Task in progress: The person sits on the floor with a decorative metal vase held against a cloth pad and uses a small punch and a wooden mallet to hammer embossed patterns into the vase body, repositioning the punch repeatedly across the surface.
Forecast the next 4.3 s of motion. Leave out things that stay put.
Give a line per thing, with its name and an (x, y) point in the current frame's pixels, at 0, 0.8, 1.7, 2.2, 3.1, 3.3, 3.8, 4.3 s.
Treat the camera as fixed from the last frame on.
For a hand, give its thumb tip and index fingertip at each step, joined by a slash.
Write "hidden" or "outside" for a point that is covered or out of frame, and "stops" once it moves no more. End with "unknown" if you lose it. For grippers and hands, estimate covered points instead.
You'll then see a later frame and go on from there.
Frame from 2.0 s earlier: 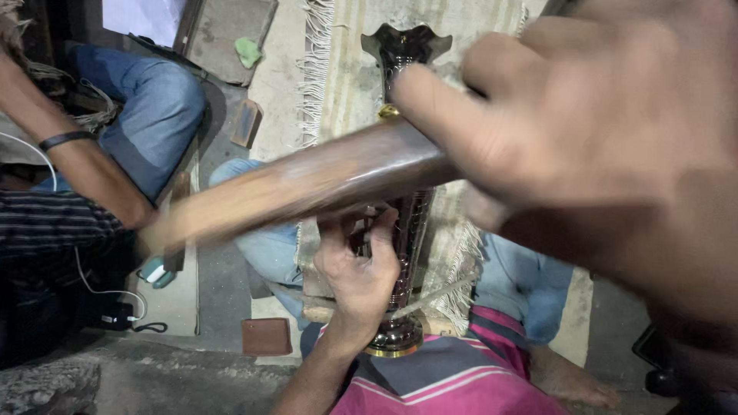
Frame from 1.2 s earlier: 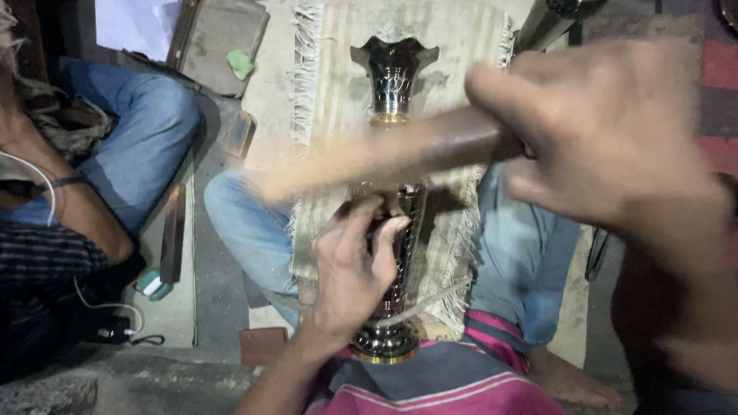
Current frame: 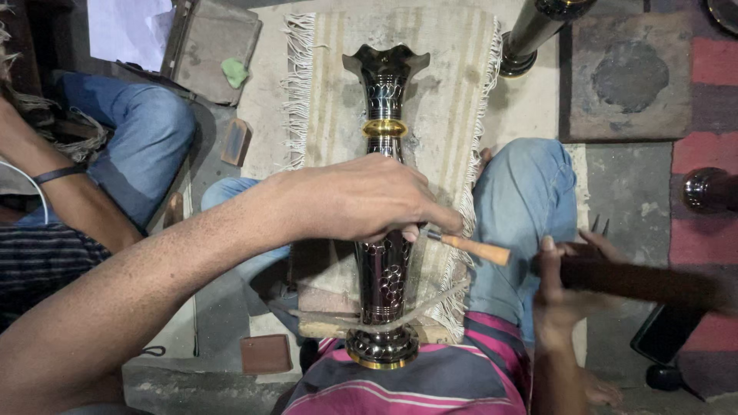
wooden mallet stick: (634, 281) (523, 102) (319, 139) (519, 147) (638, 191) (629, 220) (625, 213) (545, 179)
small wooden-handled punch: (464, 244) (404, 183) (339, 212) (415, 181) (451, 206) (454, 221) (450, 206) (430, 196)
left hand: (424, 241)/(457, 222) (390, 213)/(391, 182) (373, 222)/(356, 220) (398, 220)/(401, 180) (412, 229)/(435, 197) (413, 233)/(439, 211) (410, 223)/(433, 198) (404, 219)/(422, 190)
right hand: (553, 238)/(586, 232) (551, 158)/(564, 112) (449, 146)/(406, 85) (451, 196)/(468, 169) (587, 214)/(608, 180) (578, 234)/(600, 204) (587, 225)/(642, 199) (566, 210)/(594, 167)

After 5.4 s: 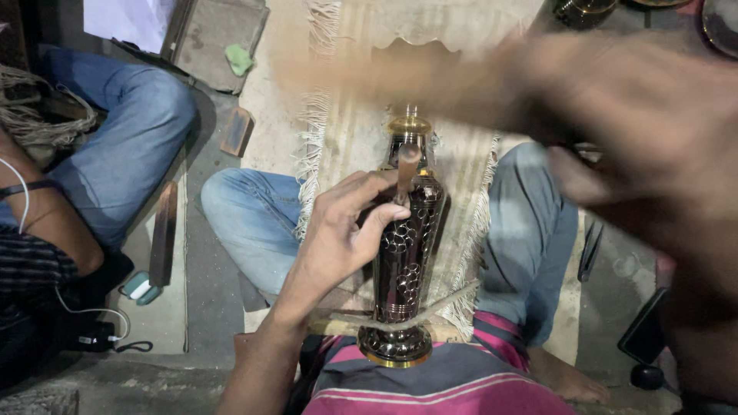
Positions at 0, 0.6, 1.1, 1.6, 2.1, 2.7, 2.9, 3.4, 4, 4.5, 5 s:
wooden mallet stick: (473, 92) (361, 53) (378, 140) (451, 134) (558, 59) (672, 122) (668, 215) (593, 206) (455, 164) (481, 174) (584, 183)
small wooden-handled punch: (405, 179) (366, 182) (360, 203) (372, 196) (390, 178) (444, 186) (468, 218) (361, 160) (337, 93) (318, 105) (383, 215)
left hand: (400, 208)/(396, 181) (386, 211)/(380, 194) (393, 209)/(375, 210) (400, 207)/(381, 194) (407, 204)/(390, 178) (417, 218)/(423, 184) (428, 230)/(453, 204) (371, 189)/(372, 160) (366, 116)/(359, 95) (351, 125)/(349, 109) (399, 238)/(390, 219)
right hand: (518, 127)/(503, 13) (503, 97)/(411, 28) (436, 159)/(374, 98) (530, 151)/(470, 87) (574, 137)/(514, 68) (599, 191)/(613, 157) (590, 224)/(621, 212) (538, 249)/(571, 224) (429, 216)/(454, 174) (448, 220)/(468, 180) (476, 215)/(501, 193)

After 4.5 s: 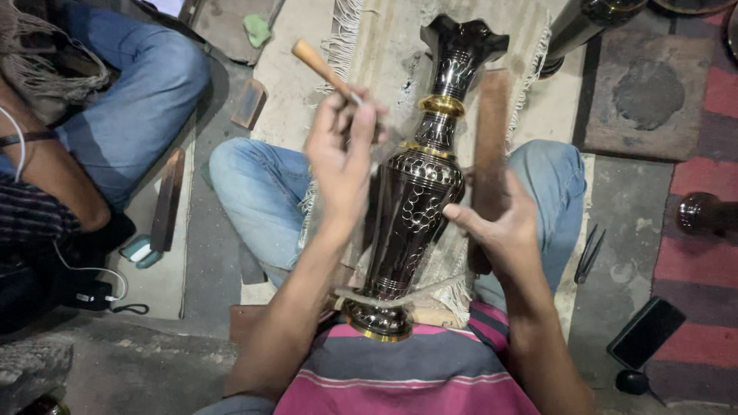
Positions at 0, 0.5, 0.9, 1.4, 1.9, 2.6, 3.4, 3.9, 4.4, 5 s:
wooden mallet stick: (489, 167) (591, 184) (568, 146) (472, 134) (387, 154) (535, 167) (556, 301) (582, 166) (392, 86) (416, 142)
small wooden-handled punch: (334, 81) (389, 197) (382, 196) (377, 197) (388, 213) (432, 214) (478, 279) (374, 200) (382, 197) (370, 211)
left hand: (366, 104)/(365, 88) (403, 222)/(396, 201) (400, 219)/(388, 204) (396, 218)/(380, 202) (397, 227)/(394, 217) (423, 232)/(430, 203) (426, 257)/(461, 256) (398, 223)/(386, 200) (397, 221)/(387, 201) (398, 227)/(383, 215)
right hand: (452, 211)/(476, 173) (481, 208)/(508, 189) (498, 190)/(522, 179) (521, 152)/(498, 67) (522, 176)/(495, 121) (560, 190)/(560, 151) (545, 264)/(577, 268) (535, 198)/(575, 175) (465, 139)/(434, 42) (515, 164)/(496, 108)

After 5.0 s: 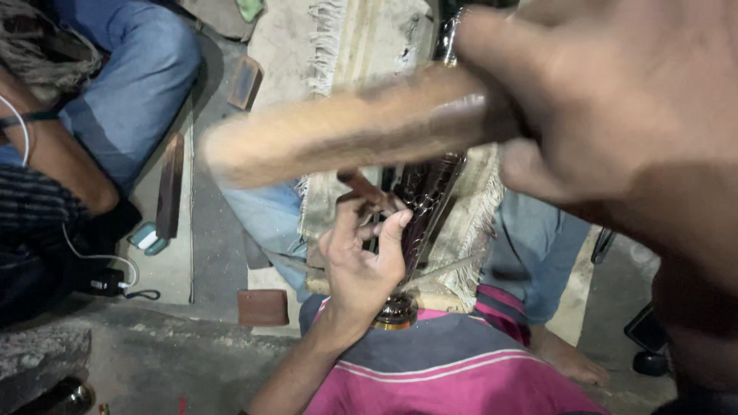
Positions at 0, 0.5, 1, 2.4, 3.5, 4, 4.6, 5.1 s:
wooden mallet stick: (415, 118) (461, 123) (492, 124) (551, 230) (428, 158) (463, 146) (467, 129) (563, 162)
small wooden-handled punch: (371, 193) (378, 199) (406, 205) (474, 212) (389, 211) (380, 208) (395, 207) (438, 206)
left hand: (401, 209)/(385, 197) (404, 214)/(384, 200) (408, 215)/(403, 201) (429, 224)/(455, 206) (393, 217)/(383, 205) (399, 219)/(383, 206) (403, 224)/(391, 205) (404, 231)/(427, 201)
right hand: (525, 137)/(503, 75) (537, 159)/(529, 79) (562, 158)/(540, 98) (528, 240)/(546, 228) (539, 207)/(525, 113) (536, 154)/(534, 93) (544, 165)/(539, 113) (596, 183)/(594, 145)

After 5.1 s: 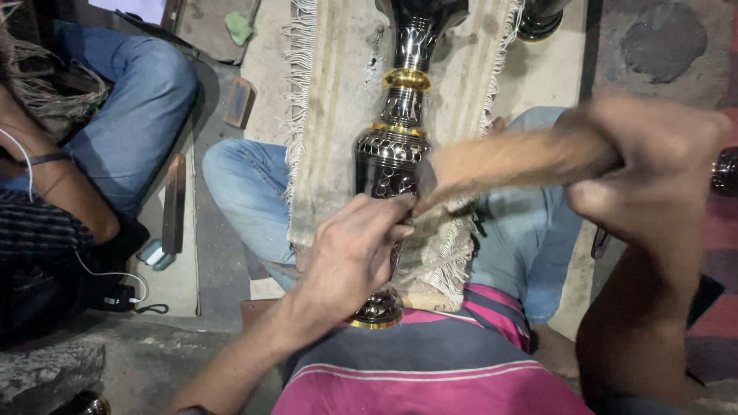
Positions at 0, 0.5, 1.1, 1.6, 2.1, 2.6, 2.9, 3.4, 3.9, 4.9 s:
wooden mallet stick: (542, 157) (634, 211) (555, 244) (544, 165) (442, 158) (431, 152) (456, 160) (592, 149) (523, 151) (440, 190)
small wooden-handled punch: (422, 207) (455, 216) (448, 205) (372, 204) (380, 215) (376, 220) (376, 221) (418, 206) (394, 204) hidden
left hand: (392, 234)/(410, 203) (394, 244)/(433, 217) (412, 224)/(441, 200) (382, 223)/(372, 197) (388, 220)/(383, 206) (384, 227)/(368, 215) (387, 230)/(373, 223) (398, 237)/(401, 207) (388, 236)/(382, 206) (375, 247)/(359, 240)
right hand: (575, 175)/(571, 138) (524, 227)/(550, 216) (509, 240)/(529, 238) (517, 190)/(544, 162) (481, 163)/(460, 103) (518, 169)/(507, 115) (517, 182)/(513, 124) (533, 181)/(541, 160) (545, 168)/(563, 141) (454, 203)/(434, 156)

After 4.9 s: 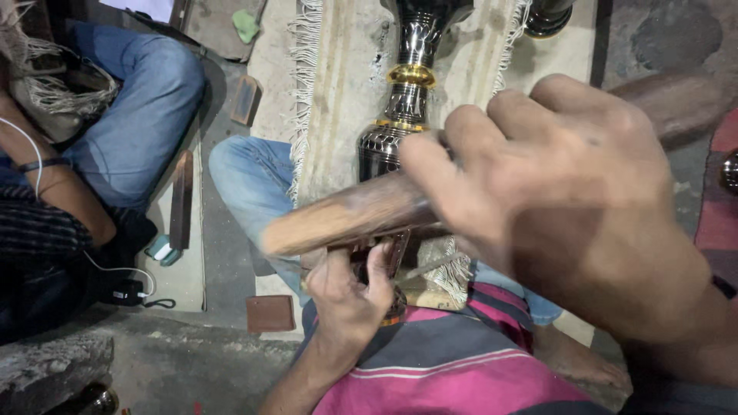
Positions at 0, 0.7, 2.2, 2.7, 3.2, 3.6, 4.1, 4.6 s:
wooden mallet stick: (444, 187) (439, 187) (508, 149) (598, 245) (564, 297) (577, 193) (630, 126) (447, 161)
small wooden-handled punch: hidden hidden (413, 208) (459, 242) (459, 266) (412, 212) (421, 214) (376, 225)
left hand: (379, 245)/(363, 238) (351, 243)/(324, 220) (394, 240)/(402, 208) (402, 264)/(445, 232) (396, 251)/(454, 254) (396, 243)/(401, 204) (402, 242)/(409, 205) (383, 241)/(374, 223)
right hand: (458, 201)/(438, 152) (499, 209)/(484, 162) (549, 184)/(542, 144) (511, 240)/(533, 237) (522, 250)/(549, 257) (531, 205)/(556, 197) (528, 174)/(553, 158) (510, 183)/(490, 119)

